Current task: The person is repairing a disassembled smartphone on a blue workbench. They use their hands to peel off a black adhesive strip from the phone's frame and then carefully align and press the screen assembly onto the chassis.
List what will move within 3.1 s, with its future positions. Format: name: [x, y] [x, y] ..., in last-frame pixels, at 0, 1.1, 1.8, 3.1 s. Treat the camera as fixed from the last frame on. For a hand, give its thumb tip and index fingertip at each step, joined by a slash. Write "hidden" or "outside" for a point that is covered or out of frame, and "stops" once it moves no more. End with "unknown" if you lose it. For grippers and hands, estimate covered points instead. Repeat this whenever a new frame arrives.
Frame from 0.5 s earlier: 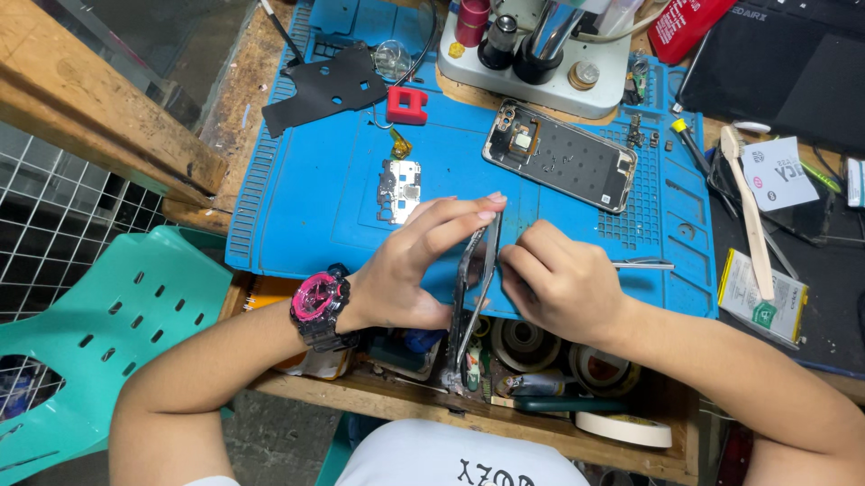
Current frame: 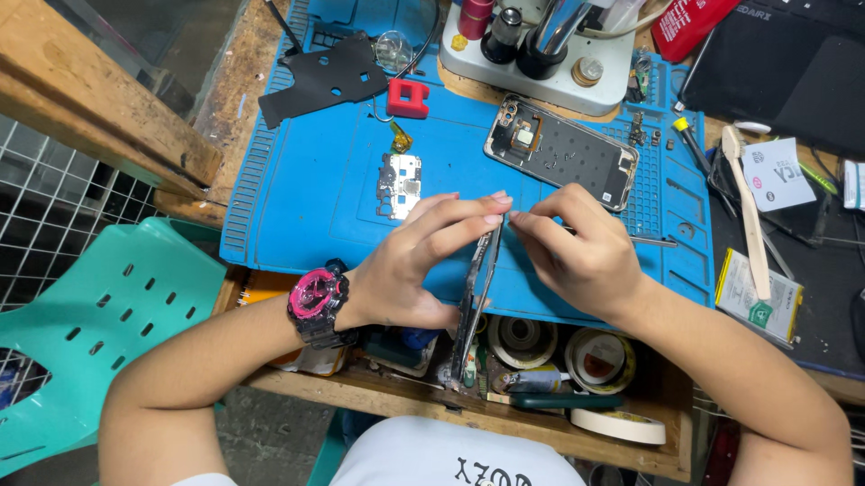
right hand: [521, 227]/[518, 217] [532, 224]/[517, 210] [525, 246]/[521, 238] [516, 266]/[512, 253]

